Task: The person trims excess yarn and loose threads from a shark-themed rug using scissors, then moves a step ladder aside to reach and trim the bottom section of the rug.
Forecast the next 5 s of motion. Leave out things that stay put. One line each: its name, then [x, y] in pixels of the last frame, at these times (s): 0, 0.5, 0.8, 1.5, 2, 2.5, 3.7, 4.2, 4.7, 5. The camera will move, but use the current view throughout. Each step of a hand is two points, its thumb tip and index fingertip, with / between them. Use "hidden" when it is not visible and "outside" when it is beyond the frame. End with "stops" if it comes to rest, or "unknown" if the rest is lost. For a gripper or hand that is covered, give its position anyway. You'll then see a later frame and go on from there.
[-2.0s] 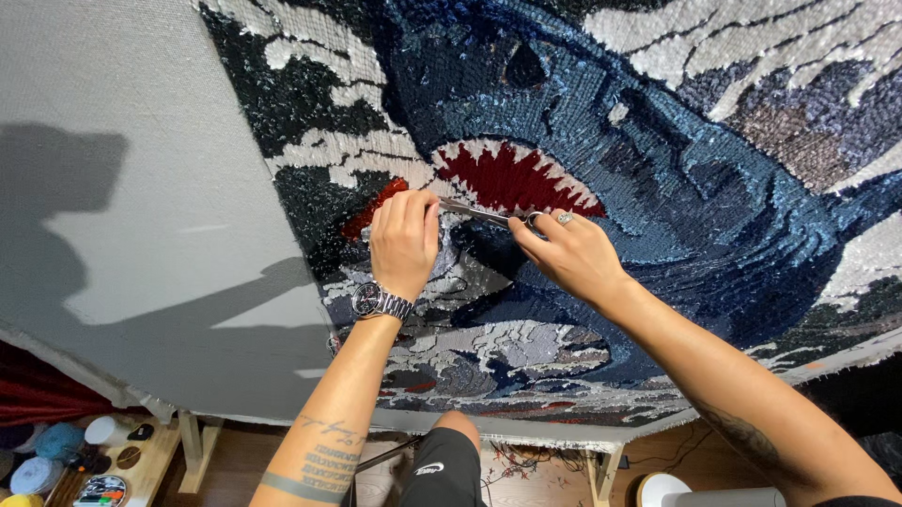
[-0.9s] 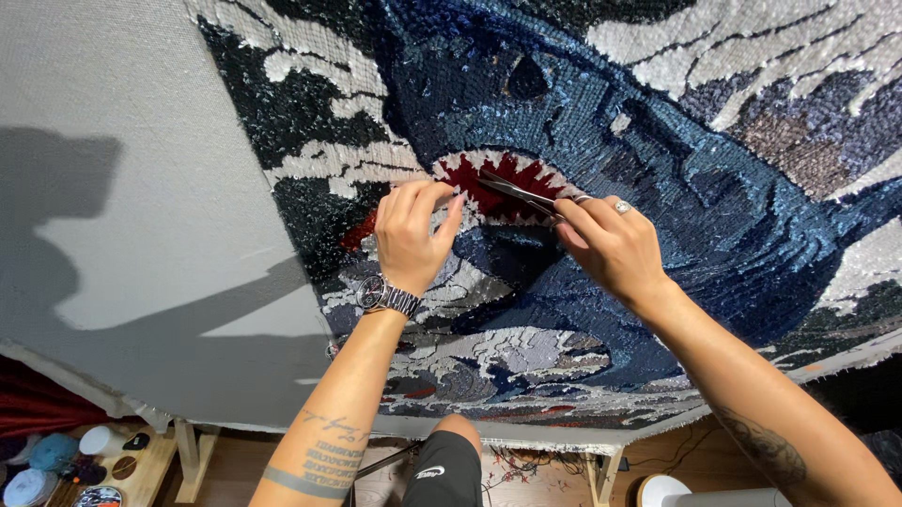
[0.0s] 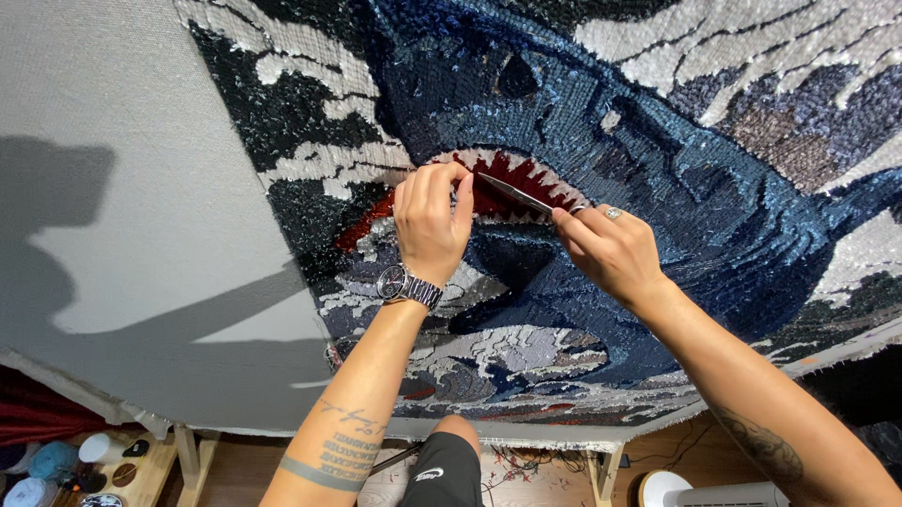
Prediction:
metal scissors: [526, 199] [574, 218] [608, 221] [607, 209] [600, 207] [611, 214] [599, 211] stops
left hand: [468, 176]/[465, 178] [492, 202]/[481, 196] [517, 208]/[508, 201] [559, 189]/[553, 184] [551, 191]/[545, 185] [559, 183]/[548, 182] [546, 187]/[535, 183] [543, 186]/[538, 184] [539, 189]/[536, 186] [526, 199]/[523, 190]
right hand: [571, 226]/[562, 222] [609, 240]/[608, 232] [639, 245]/[639, 235] [636, 231]/[639, 223] [630, 229]/[633, 222] [634, 236]/[643, 227] [627, 233]/[635, 221] [626, 224]/[630, 216] [626, 223]/[625, 220] [621, 229]/[626, 217]

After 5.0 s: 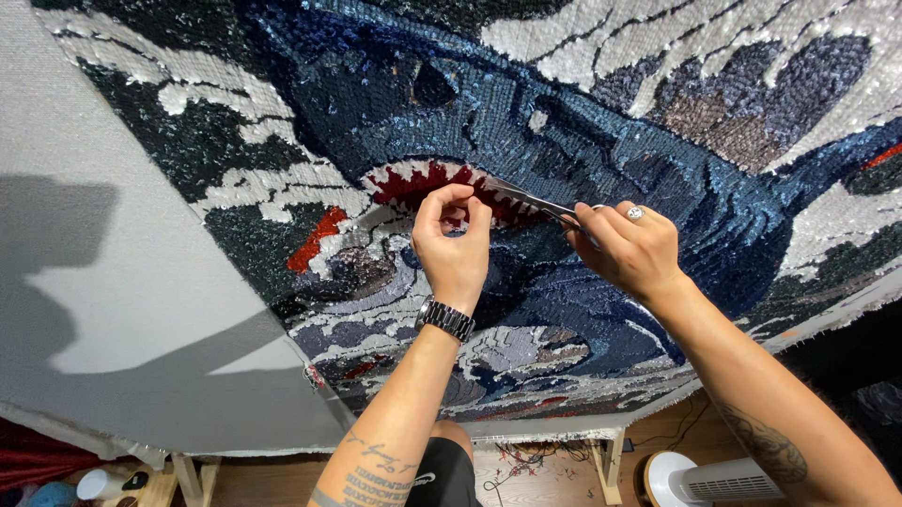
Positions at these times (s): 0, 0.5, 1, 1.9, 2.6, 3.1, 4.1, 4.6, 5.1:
metal scissors: [545, 206] [538, 197] [532, 201] [555, 229] [565, 317] [574, 323] [568, 346] [571, 322] [581, 253]
left hand: [475, 203]/[471, 194] [463, 207]/[464, 198] [464, 200]/[458, 188] [493, 212]/[490, 198] [463, 277]/[460, 269] [413, 272]/[404, 242] [501, 260]/[501, 209] [512, 265]/[518, 213] [514, 252]/[516, 231]
right hand: [574, 224]/[579, 212] [573, 213]/[572, 210] [560, 220]/[565, 210] [580, 252]/[586, 238] [569, 351]/[583, 341] [569, 357]/[580, 351] [555, 390]/[565, 382] [561, 364]/[572, 348] [589, 290]/[598, 267]

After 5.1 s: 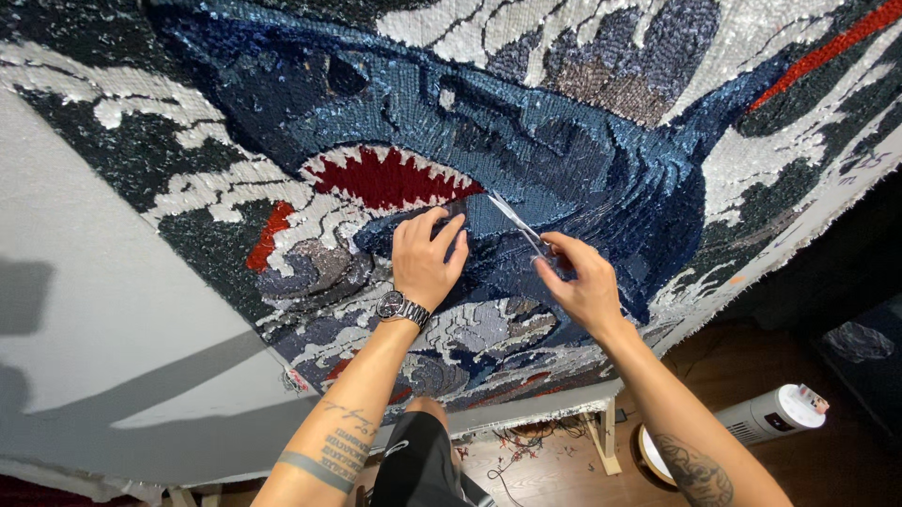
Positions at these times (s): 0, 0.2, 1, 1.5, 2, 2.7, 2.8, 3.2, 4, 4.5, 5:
metal scissors: [524, 228] [523, 220] [510, 211] [506, 209] [500, 208] [508, 209] [508, 208] [509, 208] [514, 212] [505, 209] [498, 214]
left hand: [462, 234]/[461, 215] [456, 214]/[450, 201] [452, 206]/[452, 200] [451, 209]/[448, 201] [450, 209]/[450, 205] [452, 208]/[454, 202] [452, 210]/[451, 203] [454, 208]/[452, 203] [456, 208]/[455, 202] [440, 218]/[435, 213] [442, 219]/[439, 215]
right hand: [536, 262]/[540, 238] [545, 246]/[545, 232] [545, 224]/[540, 218] [538, 219]/[532, 212] [535, 213]/[529, 212] [538, 221]/[538, 209] [539, 221]/[537, 210] [541, 217]/[539, 212] [545, 222]/[544, 213] [539, 215]/[540, 217] [530, 220]/[534, 219]

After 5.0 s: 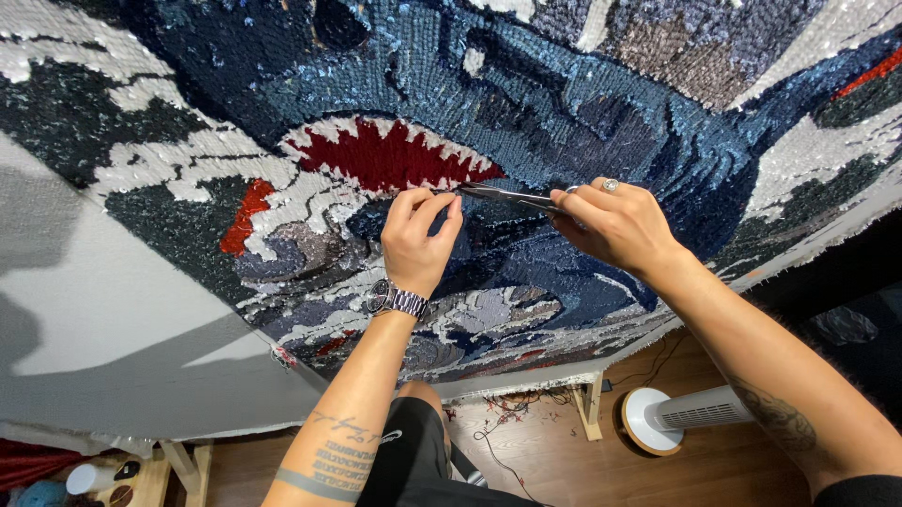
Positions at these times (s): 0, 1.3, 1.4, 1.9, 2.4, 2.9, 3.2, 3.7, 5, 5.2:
metal scissors: [519, 199] [499, 197] [500, 194] [508, 197] [495, 199] [497, 211] [506, 203] [509, 207] [467, 184] [455, 152]
left hand: [453, 201]/[450, 197] [419, 199]/[417, 192] [418, 202]/[416, 194] [445, 188]/[438, 179] [426, 193]/[422, 191] [427, 202]/[416, 189] [439, 192]/[434, 184] [421, 229]/[421, 235] [358, 132]/[344, 118] [350, 122]/[347, 117]
right hand: [556, 208]/[560, 208] [533, 205]/[535, 204] [534, 204]/[535, 204] [544, 210]/[547, 202] [532, 210]/[535, 205] [531, 217]/[536, 212] [539, 216]/[542, 205] [542, 218]/[543, 208] [506, 203]/[508, 191] [498, 171]/[501, 164]

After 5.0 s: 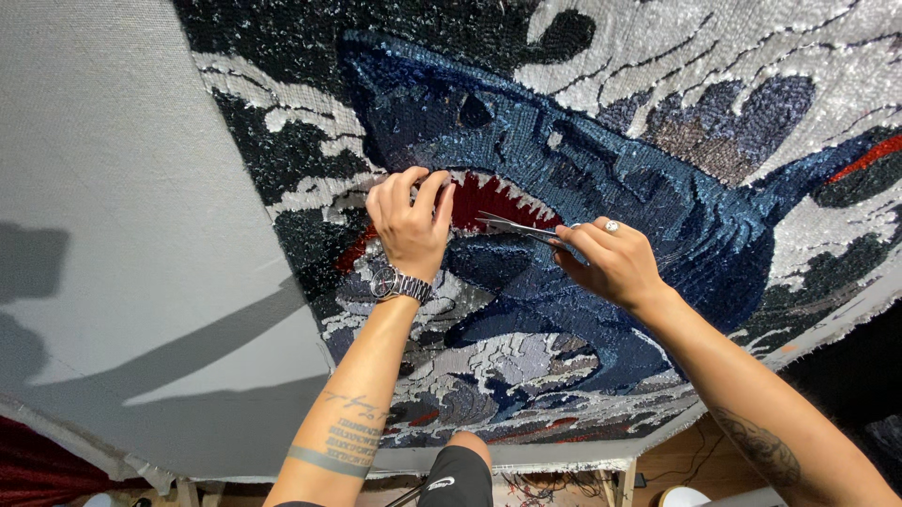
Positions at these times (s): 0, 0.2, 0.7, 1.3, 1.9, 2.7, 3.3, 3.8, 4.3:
metal scissors: [530, 231] [522, 206] [501, 195] [506, 199] [489, 195] [504, 192] [509, 196] [504, 192] [518, 203]
left hand: [451, 187]/[443, 175] [447, 179]/[446, 175] [449, 183]/[447, 181] [449, 186]/[444, 178] [424, 198]/[419, 192] [447, 183]/[445, 177] [446, 212]/[432, 231] [437, 221]/[426, 239] [444, 175]/[443, 170]
right hand: [560, 248]/[563, 238] [555, 223]/[559, 217] [533, 207]/[538, 205] [539, 212]/[545, 206] [518, 206]/[525, 201] [535, 202]/[541, 198] [537, 206]/[543, 201] [534, 198]/[536, 201] [547, 212]/[552, 209]

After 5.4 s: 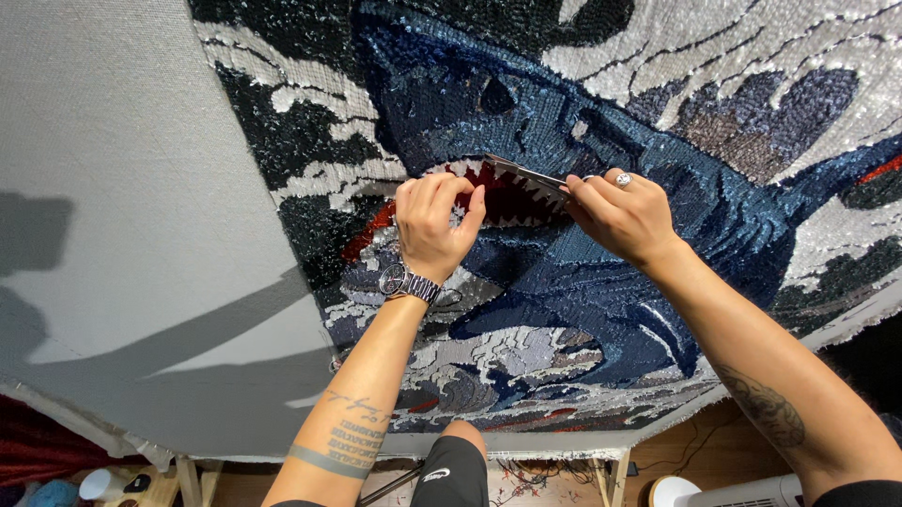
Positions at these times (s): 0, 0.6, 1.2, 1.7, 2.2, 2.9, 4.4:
metal scissors: [540, 180] [544, 181] [543, 182] [547, 191] [556, 202] [568, 216] [564, 257]
left hand: [479, 189]/[470, 191] [492, 170]/[486, 161] [491, 167]/[485, 165] [496, 179]/[482, 171] [492, 199]/[478, 203] [487, 199]/[482, 203] [528, 260]/[516, 260]
right hand: [572, 187]/[579, 192] [579, 191]/[584, 191] [579, 193]/[585, 193] [575, 199]/[581, 195] [589, 213]/[592, 205] [599, 229]/[601, 220] [585, 282]/[596, 259]

